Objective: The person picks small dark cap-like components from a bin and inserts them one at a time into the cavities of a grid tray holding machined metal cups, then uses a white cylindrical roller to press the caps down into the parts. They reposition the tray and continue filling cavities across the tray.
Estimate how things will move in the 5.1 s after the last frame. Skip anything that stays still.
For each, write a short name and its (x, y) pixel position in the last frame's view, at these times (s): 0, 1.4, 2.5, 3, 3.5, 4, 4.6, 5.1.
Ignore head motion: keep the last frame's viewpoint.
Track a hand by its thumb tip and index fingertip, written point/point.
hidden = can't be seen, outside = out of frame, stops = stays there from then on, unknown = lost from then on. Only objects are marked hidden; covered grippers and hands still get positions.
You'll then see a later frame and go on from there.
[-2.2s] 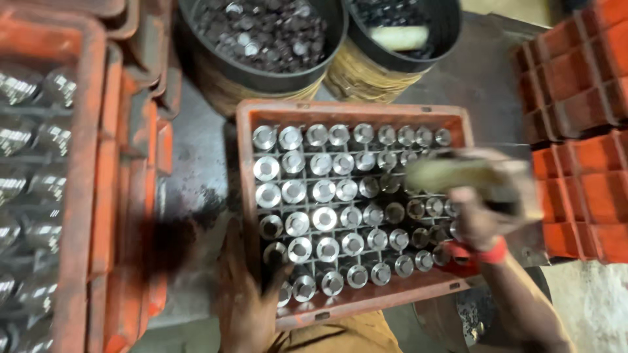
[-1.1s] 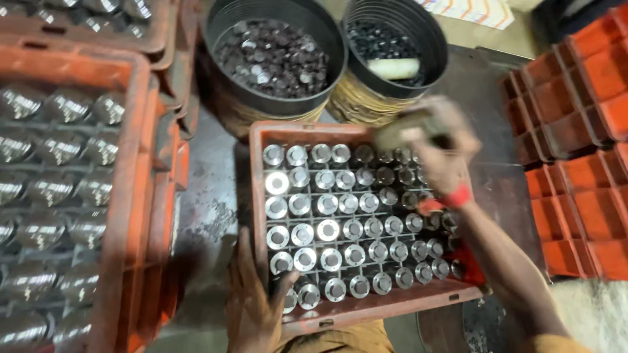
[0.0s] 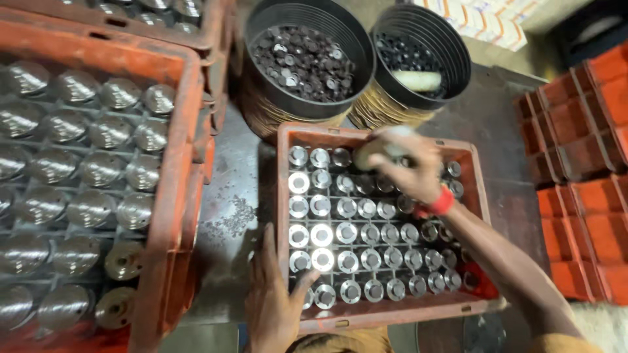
white cylindrical roller: (381, 152) (392, 202) (401, 263) (399, 297) (392, 262) (398, 290) (361, 256) (370, 218)
left hand: (318, 270)/(265, 225) (321, 268)/(265, 225) (318, 268)/(268, 227) (315, 267)/(269, 226) (300, 262)/(267, 226) (285, 263)/(268, 232) (282, 262)/(269, 231) (288, 258)/(271, 230)
right hand: (375, 154)/(386, 127) (396, 212)/(411, 186) (406, 291)/(420, 262) (399, 320)/(409, 297) (366, 275)/(375, 250) (371, 330)/(370, 292) (343, 272)/(351, 254) (354, 241)/(375, 213)

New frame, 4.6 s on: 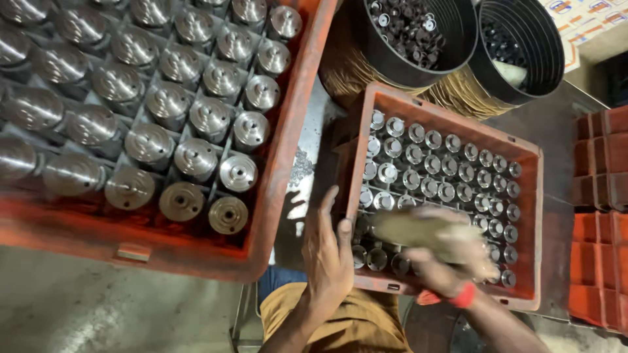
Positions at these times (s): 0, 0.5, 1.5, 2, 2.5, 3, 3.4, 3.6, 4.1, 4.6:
white cylindrical roller: (424, 230) (451, 194) (417, 156) (419, 135) (425, 143) (458, 155) (417, 204) (419, 225) (475, 162) (443, 105)
right hand: (396, 243)/(419, 225) (425, 214)/(459, 189) (407, 163)/(433, 131) (431, 136)/(454, 105) (411, 151)/(427, 128) (429, 172)/(455, 143) (415, 223)/(433, 200) (413, 250)/(429, 232) (454, 178)/(491, 149) (436, 112)/(460, 80)

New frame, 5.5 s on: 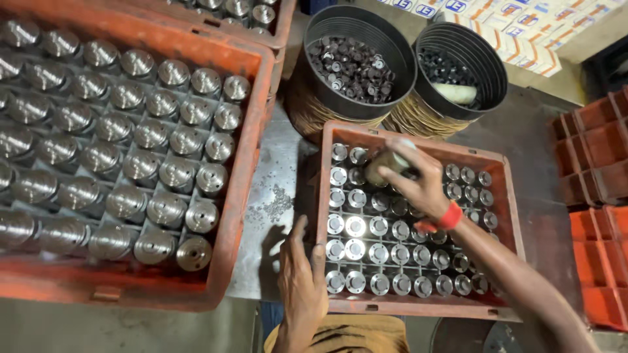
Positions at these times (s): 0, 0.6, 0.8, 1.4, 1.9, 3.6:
white cylindrical roller: (389, 164) (462, 270) (475, 285) (405, 124) (334, 69) (364, 100)
orange grid tray of capped metal cups: (417, 224) (417, 224) (417, 224) (396, 222) (406, 227) (409, 277)
left hand: (320, 245)/(302, 219) (367, 277)/(359, 256) (467, 320)/(456, 266) (423, 138)/(401, 90) (333, 90)/(342, 53) (330, 234)/(326, 231)
right hand: (390, 167)/(402, 137) (452, 280)/(468, 253) (478, 296)/(500, 263) (468, 259)/(492, 242) (482, 266)/(496, 255) (505, 284)/(493, 281)

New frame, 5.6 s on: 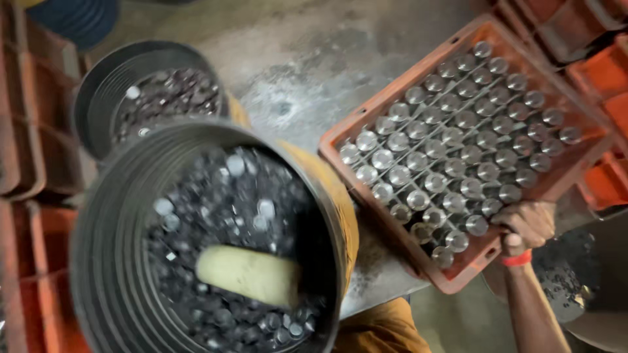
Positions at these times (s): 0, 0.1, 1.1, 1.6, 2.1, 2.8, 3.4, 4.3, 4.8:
orange grid tray of capped metal cups: (463, 152) (452, 149) (448, 128) (447, 22) (445, 12) stops
twine-wrapped bin of black caps: (216, 240) (216, 270) (203, 229) (203, 229) (203, 229) (203, 229) (203, 229) (306, 91) (283, 70)
left hand: (218, 301)/(208, 288) outside/(211, 346) (407, 207)/(362, 184) (374, 66)/(353, 40) (366, 44)/(350, 24) (373, 66)/(339, 35) (351, 296)/(323, 266) (291, 212)/(273, 185) (214, 156)/(158, 129)
right hand: (503, 234)/(496, 217) (499, 223)/(498, 215) (486, 198)/(489, 195) (444, 70)/(454, 74) (440, 58)/(447, 61) (437, 56)/(440, 51) (391, 130)/(404, 101) (328, 148)/(337, 118) (300, 122)/(300, 91)

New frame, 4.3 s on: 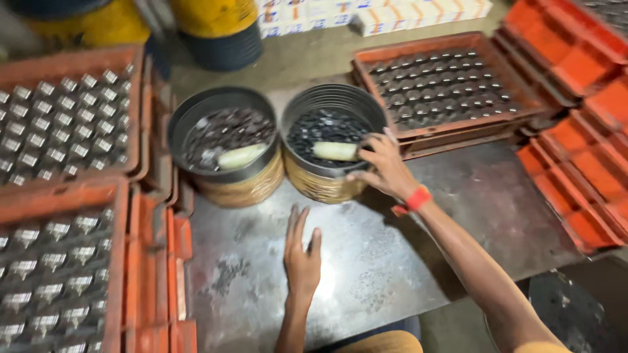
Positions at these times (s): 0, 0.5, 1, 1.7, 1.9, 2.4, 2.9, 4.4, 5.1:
white cylindrical roller: (336, 151) (336, 151) (336, 151) (336, 151) (336, 151) (336, 151) (336, 151) (336, 151) (322, 110)
orange grid tray of uncapped metal cups: (57, 275) (57, 275) (57, 275) outside (6, 297) (11, 311) (62, 309) (368, 272) (343, 243)
twine-wrapped bin of black caps: (334, 139) (319, 123) (327, 112) (327, 98) stops
twine-wrapped bin of brownish caps: (228, 145) (223, 137) (234, 127) stops
left hand: (319, 230)/(304, 208) (252, 184)/(218, 155) (275, 227)/(230, 209) outside outside outside outside (270, 310)/(262, 319) (241, 287)/(227, 287)
right hand: (351, 181)/(360, 158) (329, 160)/(332, 136) (334, 162)/(338, 137) (150, 258)/(156, 256) (144, 306)/(156, 286) (164, 332)/(181, 308) (213, 320)/(222, 300) (469, 217)/(481, 245) (322, 106)/(324, 97)

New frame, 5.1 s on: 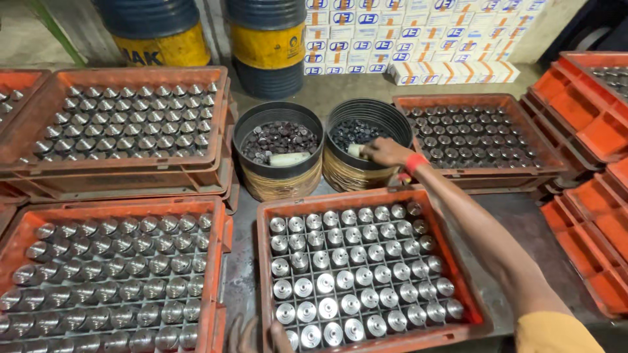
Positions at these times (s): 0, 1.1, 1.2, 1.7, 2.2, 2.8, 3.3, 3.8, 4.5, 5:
white cylindrical roller: (357, 150) (367, 141) (362, 141) (363, 146) (364, 152) stops
orange grid tray of uncapped metal cups: (363, 275) (359, 272) (360, 272) (355, 264) stops
handful of small black caps: hidden hidden hidden (366, 134) (379, 216) (327, 333) outside outside outside outside
left hand: (258, 302)/(243, 300) (276, 280)/(268, 269) (270, 284)/(261, 277) (267, 349)/(263, 340) (299, 344)/(314, 306) (306, 328)/(326, 305) outside outside/(288, 338) outside outside/(354, 342)
right hand: (359, 146)/(361, 139) (353, 166)/(343, 154) (351, 158)/(346, 149) (356, 127)/(360, 128) (365, 204)/(374, 216) (331, 334)/(327, 329) (344, 331)/(323, 329) (338, 335)/(326, 323) (353, 338)/(339, 329) outside/(374, 344)

